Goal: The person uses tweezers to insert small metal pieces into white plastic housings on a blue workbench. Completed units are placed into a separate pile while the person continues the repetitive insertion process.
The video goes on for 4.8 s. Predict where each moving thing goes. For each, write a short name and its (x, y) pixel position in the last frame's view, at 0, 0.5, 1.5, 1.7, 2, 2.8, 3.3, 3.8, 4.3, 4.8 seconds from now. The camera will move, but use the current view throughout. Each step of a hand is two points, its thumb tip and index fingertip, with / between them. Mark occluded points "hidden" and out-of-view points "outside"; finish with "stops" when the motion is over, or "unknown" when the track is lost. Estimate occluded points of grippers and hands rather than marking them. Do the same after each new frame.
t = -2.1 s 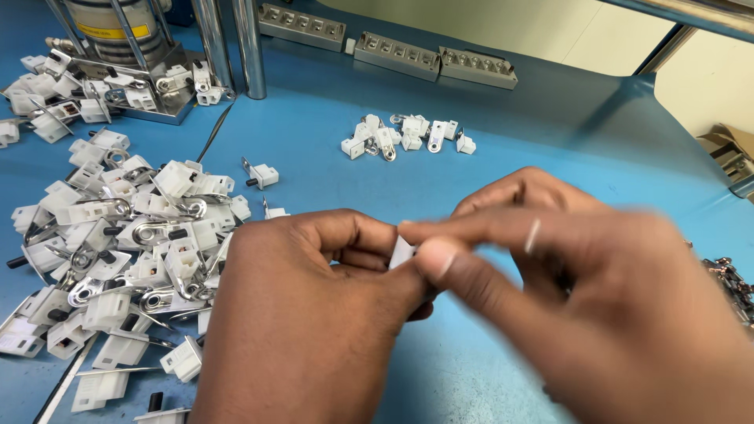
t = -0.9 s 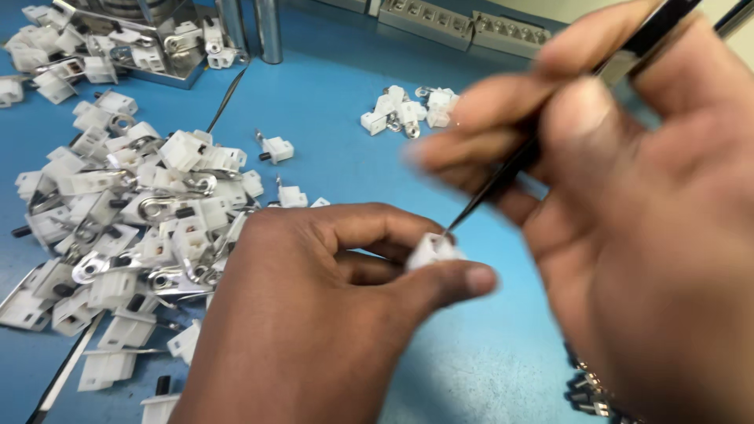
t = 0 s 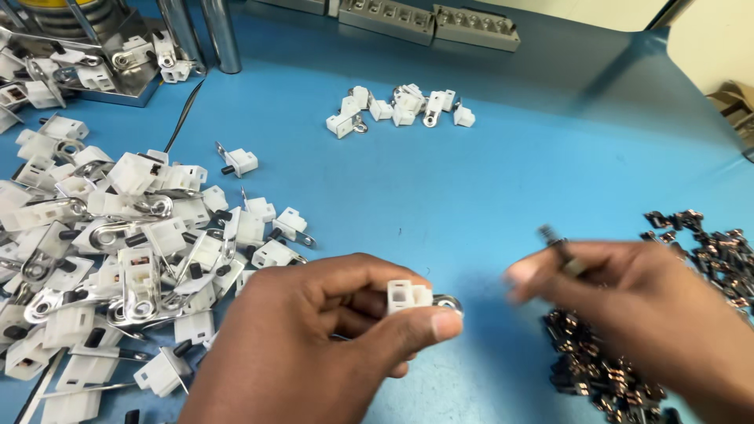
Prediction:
black metal tweezers: (563, 253) (575, 203) (536, 271) (539, 191) (526, 132) (341, 116) (518, 231) (542, 158) (512, 166) (552, 99)
white plastic housing: (412, 298) (412, 295) (415, 264) (424, 276) (436, 274) (140, 181) hidden hidden hidden hidden
white plastic housing: (341, 124) (341, 124) (341, 124) (341, 124) (341, 124) (338, 125) (395, 285) (450, 260) (420, 244) (437, 248)
black and copper insert: hidden (521, 244) (427, 265) (425, 271) (437, 269) hidden hidden hidden hidden hidden
black and copper insert: hidden hidden hidden hidden hidden hidden hidden (478, 205) (419, 235) (438, 237)
left hand: (443, 314)/(426, 313) (452, 316)/(427, 324) (449, 290)/(418, 293) (460, 301)/(420, 283) (467, 310)/(429, 307) (188, 187)/(137, 180) (419, 290)/(406, 297) (479, 277)/(463, 271) (441, 255)/(430, 243) (447, 276)/(437, 273)
right hand: (519, 270)/(522, 276) (539, 229)/(545, 228) (487, 275)/(481, 246) (506, 201)/(483, 186) (544, 117)/(515, 113) (342, 137)/(346, 110) (461, 274)/(464, 253) (493, 182)/(483, 194) (514, 157)/(476, 153) (495, 99)/(465, 100)

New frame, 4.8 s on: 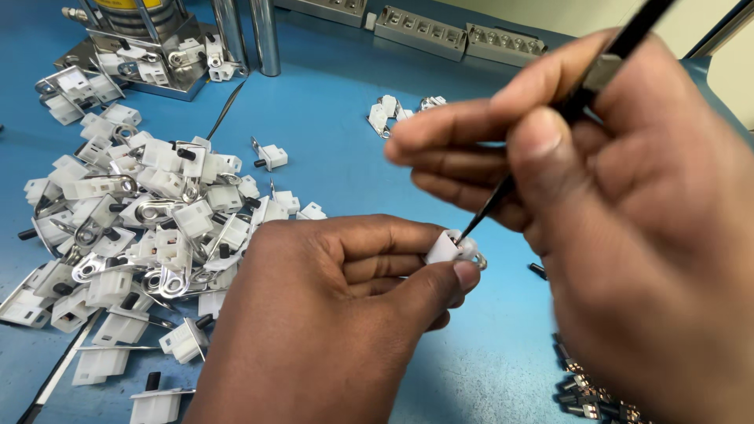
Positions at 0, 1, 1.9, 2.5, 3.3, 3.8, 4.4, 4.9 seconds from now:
black metal tweezers: (571, 108) (531, 116) (379, 134) (579, 246) (515, 201) (569, 140) (479, 162) (413, 108)
white plastic housing: (452, 250) (418, 230) (272, 154) stops
white plastic housing: (378, 118) (378, 118) (376, 154) (398, 310) (445, 284) (469, 274) (432, 273) (221, 162)
black and copper insert: hidden hidden hidden (535, 268) (500, 264) (465, 260) hidden hidden
left hand: (460, 278)/(451, 276) (414, 244)/(409, 239) (388, 265)/(371, 228) (418, 328)/(405, 308) (470, 298)/(467, 287) (489, 298)/(468, 285) (459, 297)/(445, 287) (243, 176)/(210, 155)
right hand: (517, 106)/(489, 106) (523, 126)/(507, 114) (383, 162)/(382, 140) (537, 281)/(554, 273) (474, 258)/(499, 270) (589, 122)/(565, 120) (484, 184)/(474, 177) (397, 130)/(412, 118)

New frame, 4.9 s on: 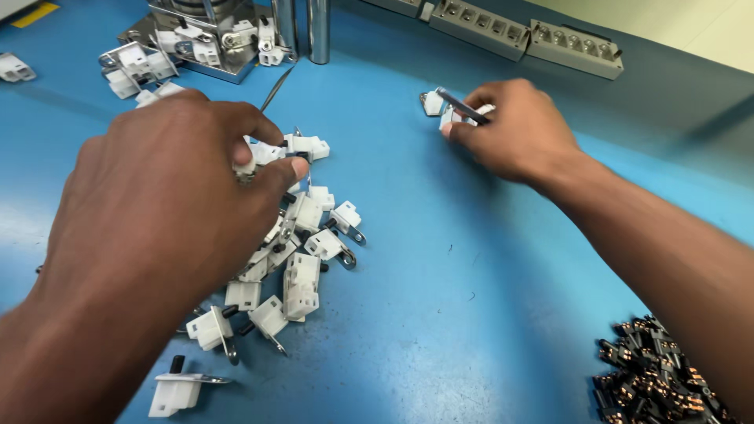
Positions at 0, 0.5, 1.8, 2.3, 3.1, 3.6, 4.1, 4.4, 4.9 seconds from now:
black metal tweezers: (465, 110) (627, 312) (554, 274) (647, 161) (555, 144) (475, 93) outside outside (596, 388)
white plastic housing: (451, 120) (455, 389) (434, 288) (443, 277) (390, 241) hidden hidden hidden hidden
white plastic housing: (432, 104) (432, 104) (432, 104) (432, 104) (432, 104) (430, 121) (451, 334) (455, 360) (472, 368)
black and copper insert: hidden hidden hidden hidden hidden hidden hidden outside (556, 381)
left hand: (282, 170)/(252, 144) (473, 376)/(436, 350) (481, 301)/(468, 273) (479, 306)/(454, 286) (397, 250)/(394, 231) (315, 162)/(282, 110) (457, 358)/(446, 337) (470, 376)/(461, 349) (488, 402)/(467, 356)
right hand: (445, 133)/(462, 120) (573, 349)/(573, 337) (575, 230)/(531, 219) (636, 123)/(592, 117) (567, 132)/(556, 120) (434, 135)/(447, 115) outside outside (564, 407)/(583, 391)

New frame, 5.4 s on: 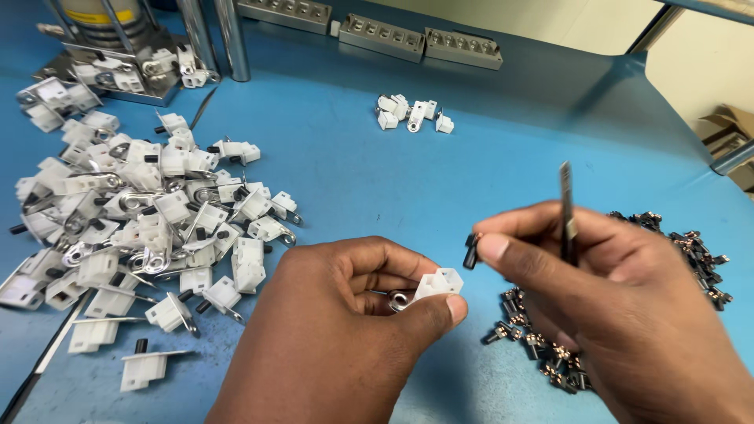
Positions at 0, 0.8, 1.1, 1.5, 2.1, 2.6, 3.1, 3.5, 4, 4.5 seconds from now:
black metal tweezers: (568, 224) (719, 201) outside (703, 260) (477, 148) (417, 99) (476, 143) (428, 117) (545, 287) (526, 281)
white plastic housing: (435, 286) (546, 363) (537, 416) (479, 357) (235, 204) hidden hidden hidden hidden hidden
white plastic housing: (417, 114) (417, 114) (417, 114) (417, 114) (417, 114) (410, 113) (417, 129) (419, 129) (453, 372) (442, 363)
black and copper insert: (472, 249) (538, 327) (529, 368) hidden hidden hidden hidden hidden hidden hidden
black and copper insert: hidden hidden hidden hidden hidden hidden hidden hidden (491, 331) (465, 321)
left hand: (462, 300)/(442, 291) (565, 383)/(524, 363) (570, 416)/(529, 393) (498, 380)/(465, 346) (253, 228)/(247, 184) (303, 233)/(278, 191) (422, 283)/(407, 247) (361, 334)/(356, 308) (447, 351)/(443, 362) (458, 363)/(446, 355)
right hand: (494, 250)/(493, 239) (731, 196)/(704, 175) outside (645, 281)/(627, 256) (452, 147)/(446, 138) (414, 118)/(430, 103) (453, 166)/(464, 166) (417, 136)/(430, 121) (493, 343)/(483, 310) (491, 343)/(505, 323)

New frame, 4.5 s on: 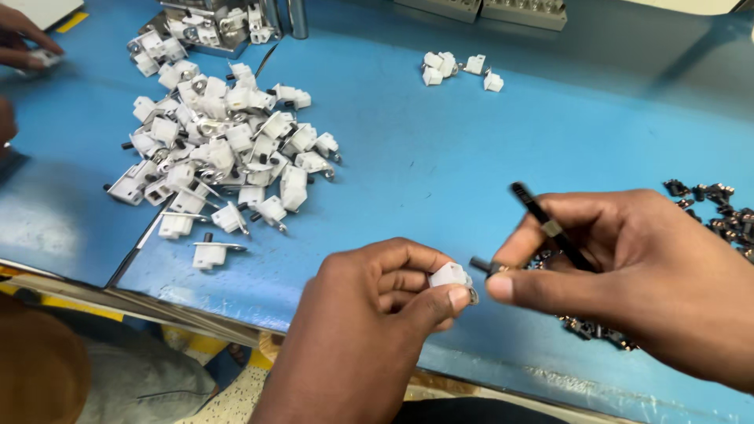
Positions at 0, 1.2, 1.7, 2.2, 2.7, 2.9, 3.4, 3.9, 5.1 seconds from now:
black metal tweezers: (554, 231) (540, 120) (535, 93) (501, 193) (536, 239) (534, 234) (558, 140) (513, 154) (502, 47)
white plastic housing: (451, 280) (452, 237) (310, 194) (326, 199) (341, 204) stops
white plastic housing: (494, 82) (494, 82) (494, 82) (455, 206) (435, 265) (431, 261) (445, 233) (432, 229) (320, 193)
black and copper insert: (487, 266) (458, 232) hidden hidden hidden hidden hidden hidden hidden
black and copper insert: hidden hidden hidden hidden hidden hidden (488, 188) (437, 223) (308, 200)
left hand: (470, 288)/(461, 287) (466, 252)/(467, 257) (330, 209)/(316, 195) (455, 236)/(447, 183) (474, 290)/(457, 301) (465, 272)/(459, 279) (479, 245)/(473, 274) (460, 240)/(465, 245) (343, 203)/(315, 200)
right hand: (509, 286)/(528, 273) (527, 99)/(523, 96) (505, 96)/(508, 89) (478, 214)/(488, 220) (523, 267)/(531, 260) (505, 258)/(515, 244) (506, 161)/(493, 185) (499, 181)/(484, 190) (479, 70)/(494, 49)

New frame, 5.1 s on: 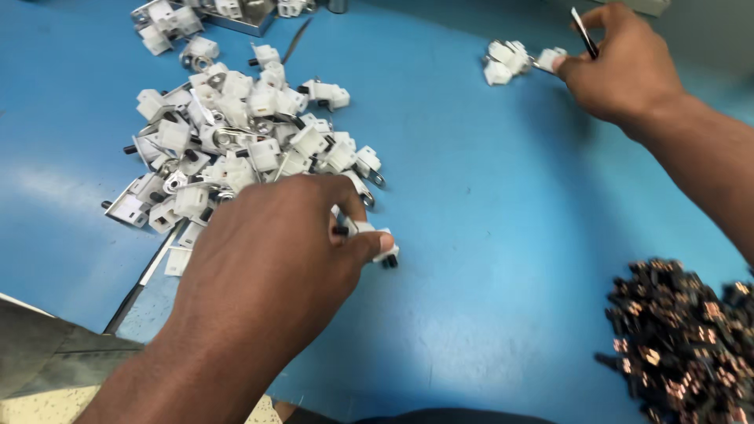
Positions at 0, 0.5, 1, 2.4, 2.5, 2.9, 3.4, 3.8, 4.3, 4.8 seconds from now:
black metal tweezers: (586, 35) (608, 274) (617, 287) outside outside (697, 186) (518, 53) (580, 252) (638, 273) (634, 213)
white plastic housing: (357, 230) (343, 235) stops
white plastic housing: (550, 60) (516, 298) (519, 357) (545, 305) (549, 306) (527, 302) (375, 211) stops
white plastic housing: (497, 73) (497, 73) (497, 73) (497, 73) (497, 73) (497, 73) (496, 69) (501, 262) (537, 348) (509, 306)
left hand: (384, 241)/(348, 228) (556, 307)/(523, 286) (583, 377)/(532, 361) (600, 337)/(563, 313) (595, 346)/(557, 317) (568, 328)/(523, 295) (395, 241)/(396, 201) (537, 272)/(499, 270) (557, 385)/(531, 358) (534, 330)/(521, 306)
right hand: (551, 63)/(573, 36) (567, 328)/(566, 286) (587, 338)/(594, 325) outside/(742, 148) outside/(749, 146) (657, 203)/(635, 177) (494, 87)/(525, 85) (534, 290)/(540, 246) (625, 315)/(629, 302) (563, 297)/(589, 271)

